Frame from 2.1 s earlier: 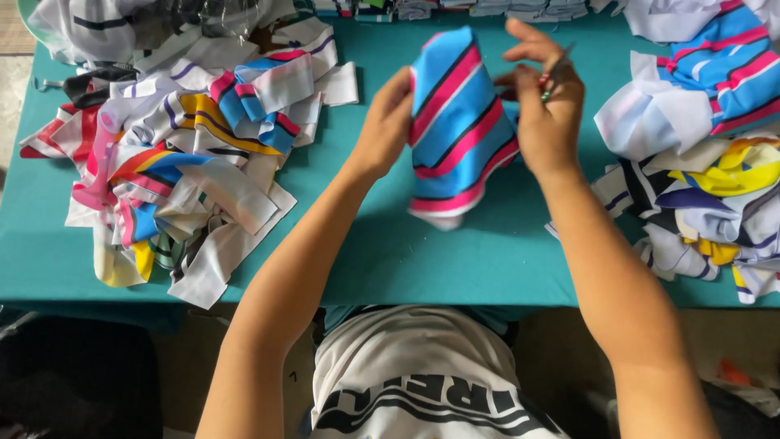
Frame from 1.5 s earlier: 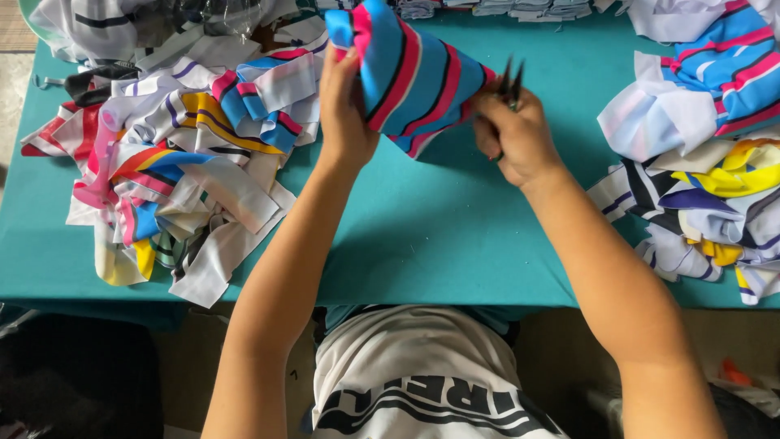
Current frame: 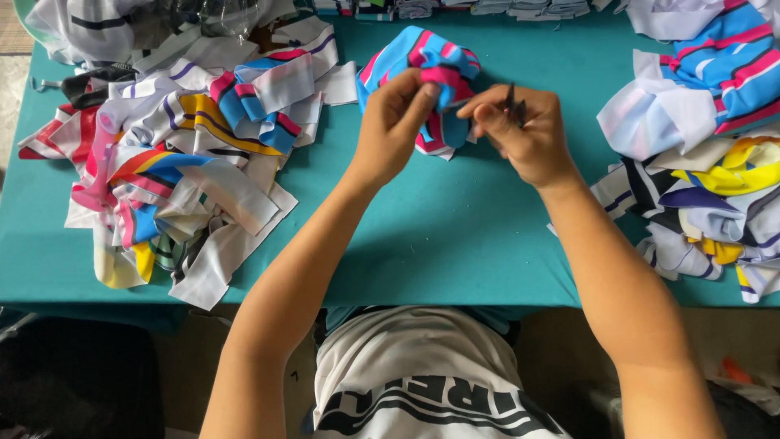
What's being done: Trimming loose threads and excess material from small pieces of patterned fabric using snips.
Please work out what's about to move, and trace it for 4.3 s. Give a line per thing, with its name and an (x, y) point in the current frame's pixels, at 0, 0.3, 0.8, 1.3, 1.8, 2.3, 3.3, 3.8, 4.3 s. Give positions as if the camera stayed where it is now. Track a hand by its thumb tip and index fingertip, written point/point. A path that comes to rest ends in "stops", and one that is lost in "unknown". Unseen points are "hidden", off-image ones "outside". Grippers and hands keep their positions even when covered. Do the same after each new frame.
blue and pink striped fabric piece: (427, 73) (437, 109) (461, 138) (442, 152) (454, 133) (443, 122) (455, 86) (452, 87) (438, 113)
small thread snips: (514, 107) (488, 118) (509, 116) (487, 129) (509, 111) (524, 94) (549, 86) (553, 91) (559, 98)
left hand: (435, 88)/(440, 105) (399, 76)/(407, 107) (479, 152)/(459, 76) (430, 106)/(435, 124) (394, 122)/(415, 110) (426, 126)/(414, 99) (410, 141)/(413, 107) (408, 129)/(415, 105) (371, 107)/(389, 139)
right hand: (480, 110)/(464, 116) (458, 138)/(448, 77) (483, 103)/(484, 104) (454, 143)/(475, 147) (522, 119)/(517, 120) (499, 129)/(535, 113) (550, 88)/(545, 67) (545, 83)/(542, 75) (547, 118)/(542, 82)

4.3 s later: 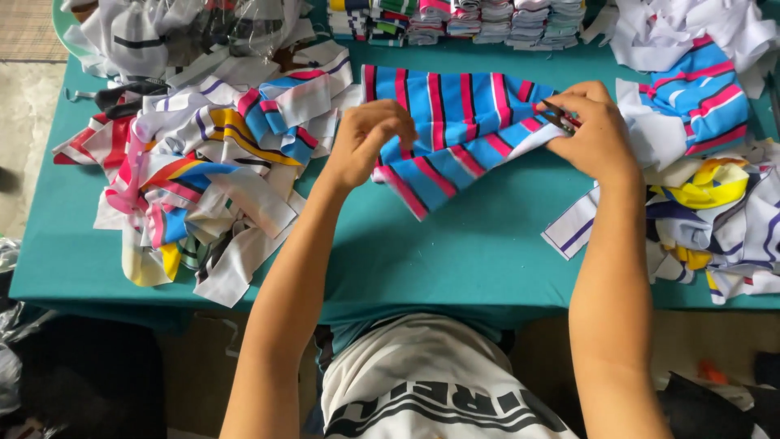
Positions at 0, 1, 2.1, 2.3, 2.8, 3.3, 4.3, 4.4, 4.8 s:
blue and pink striped fabric piece: (451, 128) (459, 106) (464, 108) (460, 102) (469, 100) (478, 92) (476, 93) (478, 91) (481, 88)
small thread snips: (559, 117) (507, 125) (525, 136) (547, 118) (568, 102) (467, 147) (454, 129) (455, 125) (460, 122)
left hand: (395, 122)/(408, 151) (414, 117)/(392, 117) (391, 97)/(404, 82) (383, 107)/(401, 91) (421, 110)/(428, 88) (442, 111)/(429, 63) (440, 96)/(439, 69) (435, 92)/(443, 77) (442, 88)/(433, 56)
right hand: (548, 135)/(545, 102) (497, 134)/(503, 120) (509, 150)/(512, 153) (539, 129)/(517, 126) (550, 99)/(575, 66) (466, 129)/(439, 143) (462, 128)/(458, 154) (465, 121)/(458, 144) (470, 112)/(446, 133)

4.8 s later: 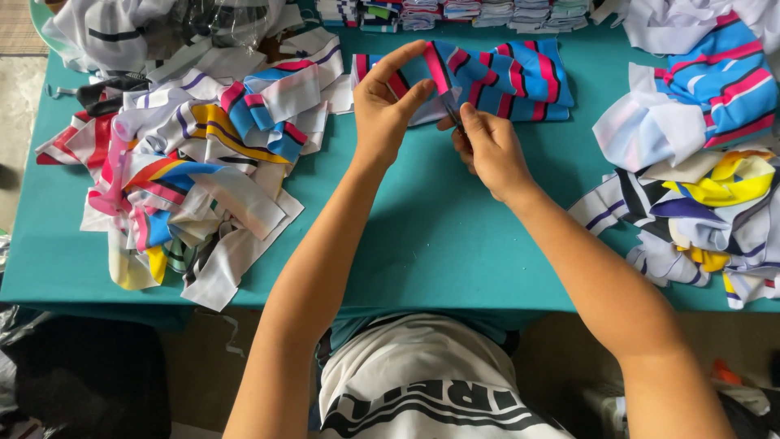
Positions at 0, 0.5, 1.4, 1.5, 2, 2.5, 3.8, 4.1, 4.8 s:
small thread snips: (455, 117) (461, 127) (469, 128) stops
left hand: (434, 81)/(423, 46) (442, 96)/(438, 49) (446, 99)/(445, 55) (445, 94)/(438, 48) (448, 94)/(432, 41) (455, 103)/(441, 44) (457, 106)/(443, 42) stops
right hand: (464, 106)/(440, 129) (465, 120)/(442, 124) (468, 117)/(451, 120) (470, 114)/(447, 113) (476, 111)/(452, 116) (474, 112)/(455, 120) (473, 114)/(456, 125) stops

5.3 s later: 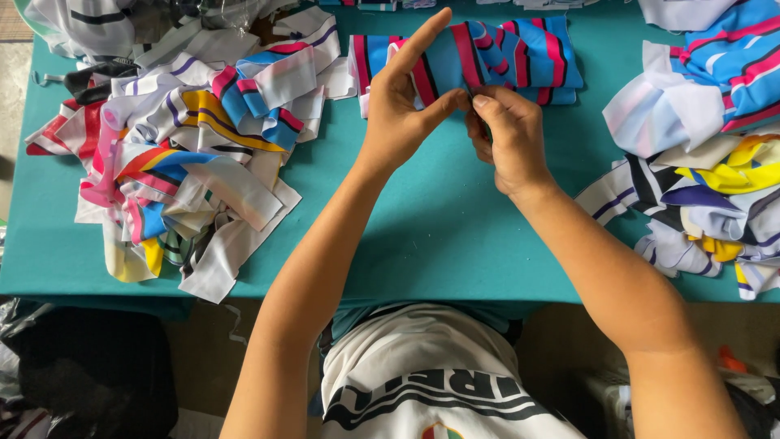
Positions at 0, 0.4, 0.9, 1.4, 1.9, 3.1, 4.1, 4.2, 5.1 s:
left hand: (470, 92)/(443, 17) (470, 96)/(443, 19) (472, 96)/(442, 17) (471, 94)/(441, 16) (468, 93)/(445, 21) (473, 95)/(448, 22) (474, 100)/(455, 25) (476, 104)/(460, 26) (474, 107)/(464, 27)
right hand: (478, 99)/(462, 113) (482, 100)/(470, 118) (480, 102)/(467, 120) (480, 101)/(465, 110) (484, 98)/(483, 117) (483, 100)/(484, 120) (487, 99)/(490, 120) (488, 98)/(490, 118) (490, 96)/(499, 120)

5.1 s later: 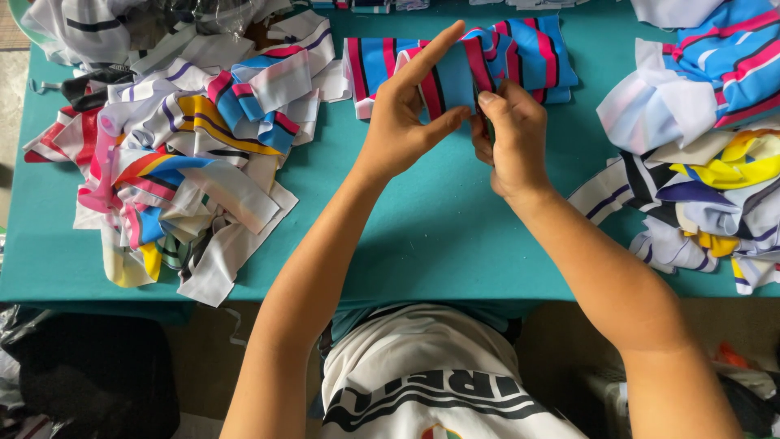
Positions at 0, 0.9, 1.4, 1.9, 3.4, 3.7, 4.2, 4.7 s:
blue and pink striped fabric piece: (473, 63) (474, 68) (474, 68) (474, 72) (454, 40) (458, 31) (450, 50) (465, 71)
small thread snips: (485, 119) (489, 120) (490, 120) (494, 120) hidden (454, 69) (503, 52) (509, 70)
left hand: (468, 107)/(457, 28) (474, 118)/(465, 35) (476, 122)/(468, 36) (473, 132)/(479, 39) (369, 20)/outside (411, 58)/(406, 13) (449, 96)/(418, 0) (461, 93)/outside
right hand: (484, 96)/(494, 120) (489, 92)/(494, 115) (490, 93)/(496, 118) (493, 91)/(495, 115) outside (434, 83)/(440, 56) (464, 61)/(463, 53) (490, 98)/(502, 102)

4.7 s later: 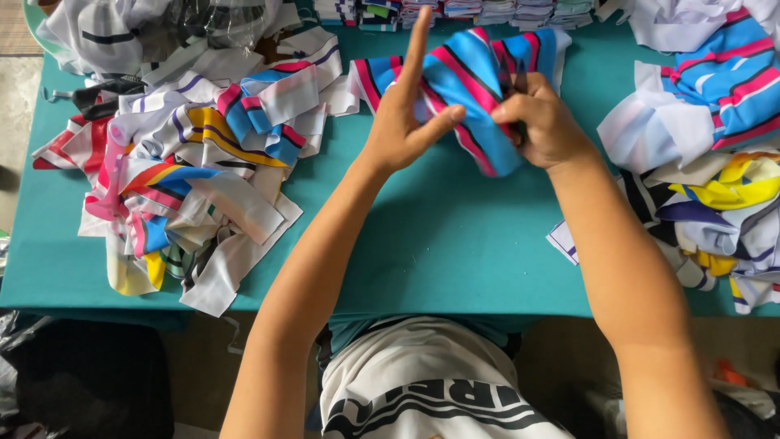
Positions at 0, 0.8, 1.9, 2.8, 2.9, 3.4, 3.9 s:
blue and pink striped fabric piece: (469, 88) (449, 68) (459, 71) (462, 62) stops
small thread snips: (512, 88) (500, 98) (555, 50) (463, 120) (461, 119) (463, 113) (454, 119)
left hand: (466, 108)/(424, 18) (424, 78)/(438, 74) (429, 93)/(431, 46) (423, 82)/(399, 12) (423, 82)/(400, 13) (433, 84)/(400, 11) (432, 80)/(416, 25)
right hand: (493, 113)/(505, 118) (473, 128)/(494, 101) (530, 43)/(539, 35) (463, 86)/(453, 135) (461, 86)/(456, 137) (470, 83)/(462, 128) (460, 89)/(456, 138)

